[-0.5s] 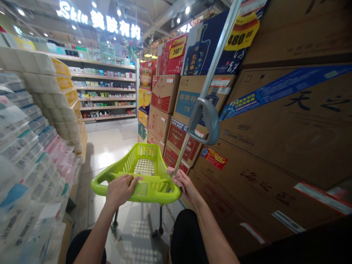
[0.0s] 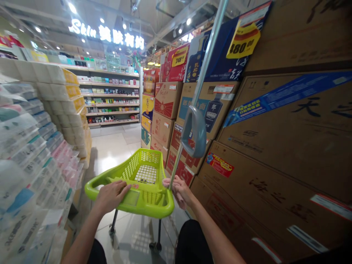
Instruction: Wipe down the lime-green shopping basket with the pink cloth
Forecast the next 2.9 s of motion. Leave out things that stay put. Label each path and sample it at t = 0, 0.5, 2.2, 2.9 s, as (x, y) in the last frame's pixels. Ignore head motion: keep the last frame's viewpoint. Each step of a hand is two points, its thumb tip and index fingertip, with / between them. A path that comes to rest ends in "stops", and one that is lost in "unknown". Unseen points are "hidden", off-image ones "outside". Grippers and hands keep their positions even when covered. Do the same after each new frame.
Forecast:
lime-green shopping basket cart: (140, 182) (138, 181) (141, 171) (136, 170)
pink cloth: (175, 189) hidden hidden (142, 186)
left hand: (130, 184)/(125, 193) (126, 181)/(121, 189) (128, 194)/(123, 208) (129, 191)/(127, 202)

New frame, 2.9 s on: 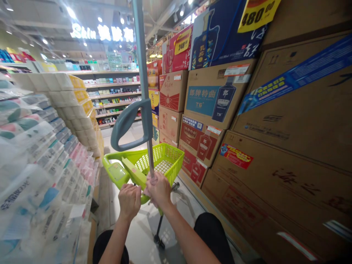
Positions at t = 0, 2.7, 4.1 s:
lime-green shopping basket cart: (146, 167) (149, 167) (140, 173)
pink cloth: (152, 183) hidden (154, 194)
left hand: (140, 188)/(140, 199) (146, 187)/(148, 193) (152, 198)/(149, 192)

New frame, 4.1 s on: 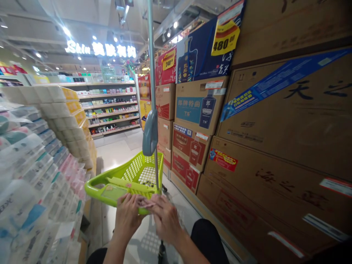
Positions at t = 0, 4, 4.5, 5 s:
lime-green shopping basket cart: (134, 182) (142, 180) stops
pink cloth: (147, 202) (167, 194) (186, 204) (173, 194)
left hand: (145, 207)/(143, 201) (149, 201)/(137, 188) (147, 201)/(135, 186) (151, 202)/(137, 187)
right hand: (157, 212)/(142, 205) (163, 201)/(166, 193) (183, 188)/(184, 193) (168, 196)/(171, 186)

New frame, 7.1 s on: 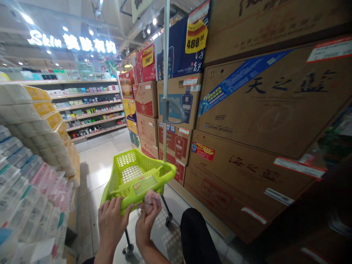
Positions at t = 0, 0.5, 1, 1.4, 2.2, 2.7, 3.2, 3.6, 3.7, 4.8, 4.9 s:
lime-green shopping basket cart: (134, 178) (136, 177) (134, 177) (133, 178) (131, 180) (130, 180) (130, 180) (132, 179) (132, 178) (124, 183) (122, 183)
pink cloth: (151, 200) (151, 199) (146, 207) (164, 178) (134, 195) (147, 178) (145, 178) (136, 194) (137, 192) (149, 163) (144, 170)
left hand: (129, 205)/(124, 200) (130, 203)/(125, 198) (129, 203)/(124, 199) (127, 205)/(123, 200) (130, 206)/(127, 202) (135, 205)/(129, 202) (132, 205)/(127, 201) (135, 205)/(130, 200) (135, 204)/(130, 200) (138, 209)/(136, 198) (136, 207)/(131, 203)
right hand: (148, 207)/(155, 197) (149, 196)/(149, 190) (150, 199)/(149, 199) (161, 188)/(161, 180) (142, 195)/(134, 191) (144, 179)/(142, 179) (149, 183)/(143, 183) (139, 200)/(138, 197) (144, 193)/(142, 192) (150, 169)/(152, 171) (147, 173)/(148, 175)

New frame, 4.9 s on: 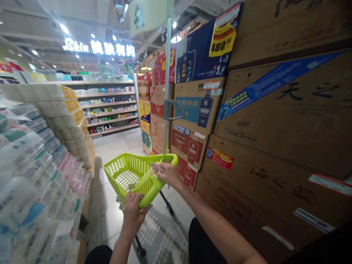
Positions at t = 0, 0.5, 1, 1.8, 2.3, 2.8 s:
lime-green shopping basket cart: (136, 177) (130, 181) (132, 180) (137, 179) stops
pink cloth: (157, 168) (148, 176) (172, 176) (190, 190) (163, 194) (163, 185)
left hand: (148, 203)/(144, 198) (147, 203)/(142, 203) (149, 203)/(145, 202) (151, 204)/(146, 202) (151, 199)/(149, 198) (153, 201)/(155, 198)
right hand: (160, 171)/(161, 173) (148, 175)/(143, 173) (177, 167)/(172, 170) (189, 177)/(187, 178) (162, 198)/(166, 184) (165, 193)/(160, 188)

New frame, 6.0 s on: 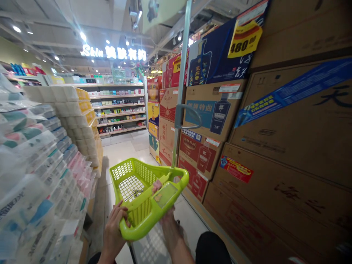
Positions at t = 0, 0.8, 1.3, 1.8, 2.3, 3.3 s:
lime-green shopping basket cart: (142, 195) (143, 194) (144, 191) (142, 193) (138, 196) (132, 198)
pink cloth: (159, 189) (167, 209) (172, 224) (190, 196) (181, 209) (166, 224)
left hand: (124, 222)/(126, 223) (129, 218)/(130, 218) (153, 219)/(151, 209) (166, 218)/(160, 206) (163, 212)/(163, 206) (156, 205)/(154, 205)

